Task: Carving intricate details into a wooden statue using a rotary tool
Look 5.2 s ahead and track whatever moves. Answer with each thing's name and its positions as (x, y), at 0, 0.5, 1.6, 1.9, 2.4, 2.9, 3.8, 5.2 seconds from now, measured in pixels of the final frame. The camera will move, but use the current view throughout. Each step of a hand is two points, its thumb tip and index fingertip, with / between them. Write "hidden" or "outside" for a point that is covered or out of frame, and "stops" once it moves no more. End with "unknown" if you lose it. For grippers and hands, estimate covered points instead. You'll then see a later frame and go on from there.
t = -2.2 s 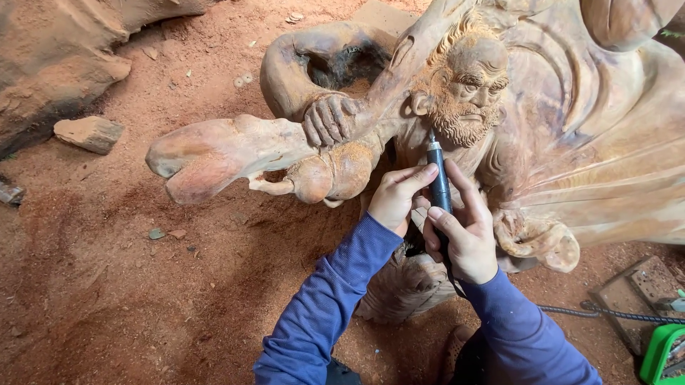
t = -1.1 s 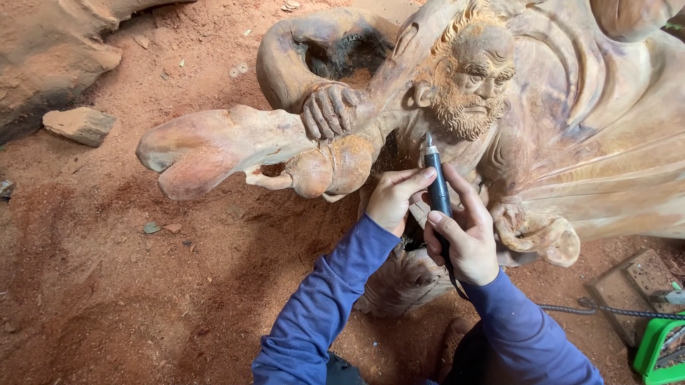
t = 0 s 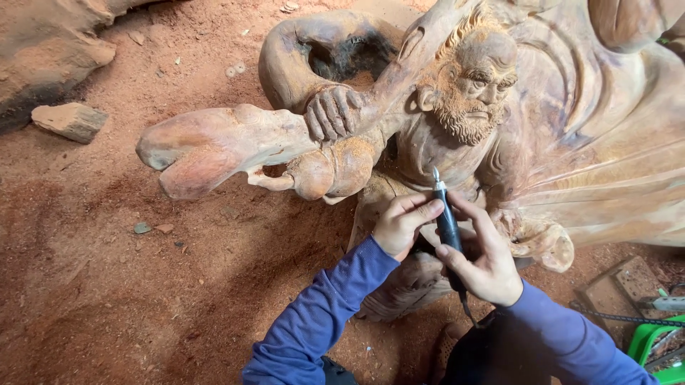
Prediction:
black corded rotary tool: (448, 231) (441, 203) (440, 206) (440, 207) (441, 210) (440, 205) (446, 225) (469, 212)
left hand: (451, 196)/(457, 199) (446, 169)/(449, 168) (445, 177)/(446, 179) (447, 177)/(448, 180) (443, 182)/(444, 183) (441, 173)/(445, 176) (447, 191)/(449, 203) (438, 167)/(446, 170)
right hand: (439, 251)/(454, 192) (427, 226)/(437, 168) (436, 218)/(437, 167) (436, 217)/(438, 167) (436, 221)/(436, 170) (436, 220)/(435, 171) (443, 236)/(439, 189) (437, 206)/(440, 176)

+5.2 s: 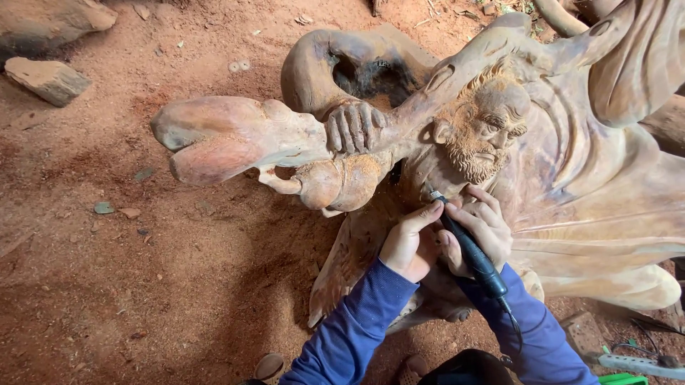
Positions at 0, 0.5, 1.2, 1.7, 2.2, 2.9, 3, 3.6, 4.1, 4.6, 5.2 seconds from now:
black corded rotary tool: (469, 247) (468, 252) (485, 246) (479, 240) (482, 239) (480, 235) (480, 235) (484, 233) (484, 229) (484, 226) (492, 226)
left hand: (444, 198)/(451, 202) (442, 203)/(449, 208) (435, 215)/(465, 200) (434, 213)/(456, 209) (436, 212)/(461, 210) (431, 206)/(458, 203) (431, 205)/(455, 202) (435, 205)/(454, 202) (436, 201)/(455, 219) (439, 198)/(457, 208) (446, 198)/(458, 193)
right hand: (441, 236)/(447, 207) (443, 244)/(443, 216) (438, 233)/(434, 218) (428, 227)/(428, 212) (431, 225)/(430, 212) (433, 225)/(432, 208) (434, 224)/(432, 208) (439, 220)/(435, 204) (441, 221)/(440, 203) (445, 221)/(443, 201) (451, 213)/(450, 196)

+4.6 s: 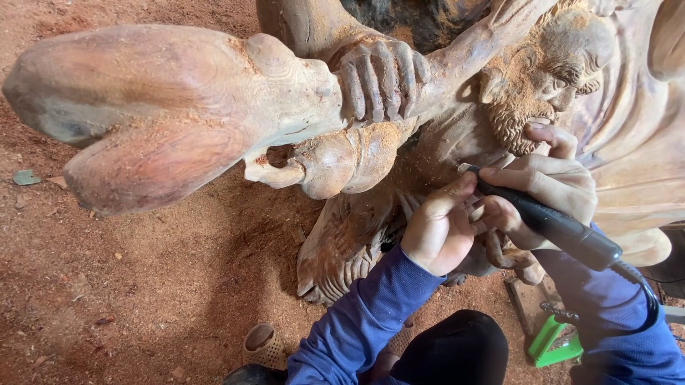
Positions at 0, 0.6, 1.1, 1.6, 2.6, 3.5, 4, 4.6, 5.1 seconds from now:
black corded rotary tool: (541, 217) (547, 216) (540, 234) (535, 223) (541, 219) (574, 328) (530, 311) (486, 288) (453, 241)
left hand: (475, 176)/(498, 188) (480, 174)/(494, 167) (470, 201)/(497, 181) (471, 181)/(506, 161) (474, 174)/(511, 177) (551, 279)/(568, 276) (525, 266)/(534, 270) (494, 239)/(494, 237) (473, 214)/(450, 197)
right hand: (494, 213)/(485, 182) (502, 203)/(496, 176) (490, 222)/(479, 199) (491, 212)/(483, 186) (501, 206)/(490, 183) (557, 322)/(567, 278) (597, 376)/(591, 351) outside (449, 264)/(474, 214)

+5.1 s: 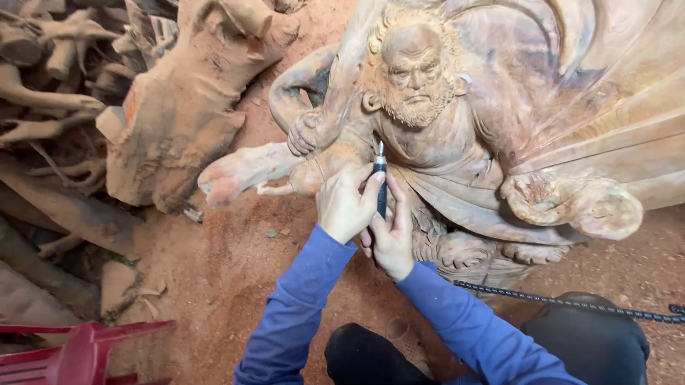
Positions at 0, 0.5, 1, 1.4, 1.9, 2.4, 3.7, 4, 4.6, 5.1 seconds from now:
black corded rotary tool: (380, 196) (376, 163) (376, 158) (376, 158) (377, 159) (377, 162) (380, 169) (381, 171) (381, 174) (383, 177)
left hand: (382, 175)/(380, 169) (381, 140)/(378, 143) (378, 134)/(377, 138) (378, 136)/(375, 147) (377, 141)/(374, 145) (377, 142)/(375, 148) (381, 149)/(370, 167) (381, 151)/(368, 169) (381, 155)/(372, 168) (385, 159)/(375, 168)
right hand: (373, 209)/(391, 174) (364, 177)/(388, 144) (362, 171)/(386, 140) (363, 173)/(387, 142) (365, 171)/(391, 137) (367, 178)/(389, 147) (370, 185)/(389, 155) (370, 187)/(390, 157) (374, 188)/(394, 156) (374, 191)/(397, 159)

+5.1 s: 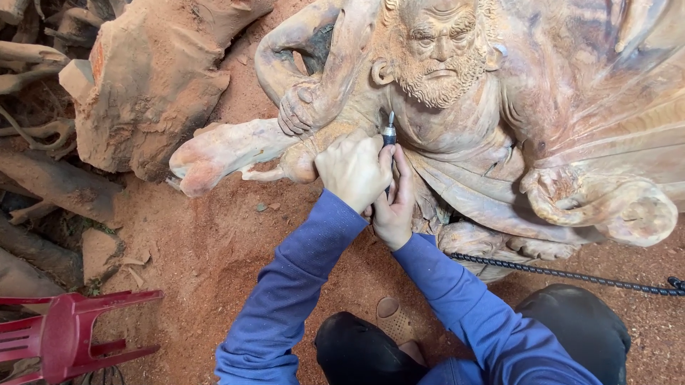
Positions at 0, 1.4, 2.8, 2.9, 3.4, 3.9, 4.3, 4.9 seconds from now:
black corded rotary tool: (387, 167) (398, 175) (378, 152) (378, 144) (380, 140) (383, 149) (384, 156) (394, 178)
left hand: (392, 148)/(380, 156) (396, 158)/(386, 166) (380, 145)/(371, 130) (379, 135)/(370, 120) (385, 129)/(377, 114) (385, 142)/(376, 128) (388, 149)/(377, 135) (395, 172)/(388, 161)
right hand: (377, 182)/(404, 146) (388, 190)/(412, 159) (367, 179)/(395, 141) (365, 173)/(394, 134) (369, 169)/(403, 130) (372, 175)/(406, 136) (369, 181)/(403, 143) (378, 197)/(407, 165)

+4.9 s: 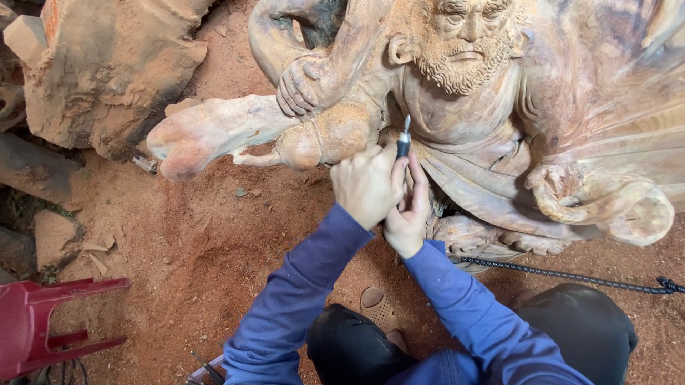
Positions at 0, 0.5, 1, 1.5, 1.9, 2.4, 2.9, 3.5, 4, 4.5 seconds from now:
black corded rotary tool: (401, 169) (391, 160) (397, 134) (394, 132) (393, 133) (394, 136) (392, 141) (393, 144) (394, 147) (398, 158)
left hand: (405, 163)/(396, 150) (393, 152)/(402, 145) (402, 125)/(404, 115) (399, 126)/(400, 116) (398, 130)/(398, 120) (399, 134)/(400, 124) (393, 136)/(396, 130) (391, 141)/(395, 137) (396, 147)/(399, 143) (401, 156)/(403, 150)
right hand: (382, 188)/(414, 155) (385, 178)/(411, 137) (397, 151)/(424, 108) (394, 153)/(421, 111) (390, 158)/(417, 115) (389, 162)/(415, 119) (388, 164)/(413, 120) (387, 167)/(411, 124) (388, 169)/(412, 127) (391, 176)/(413, 136)

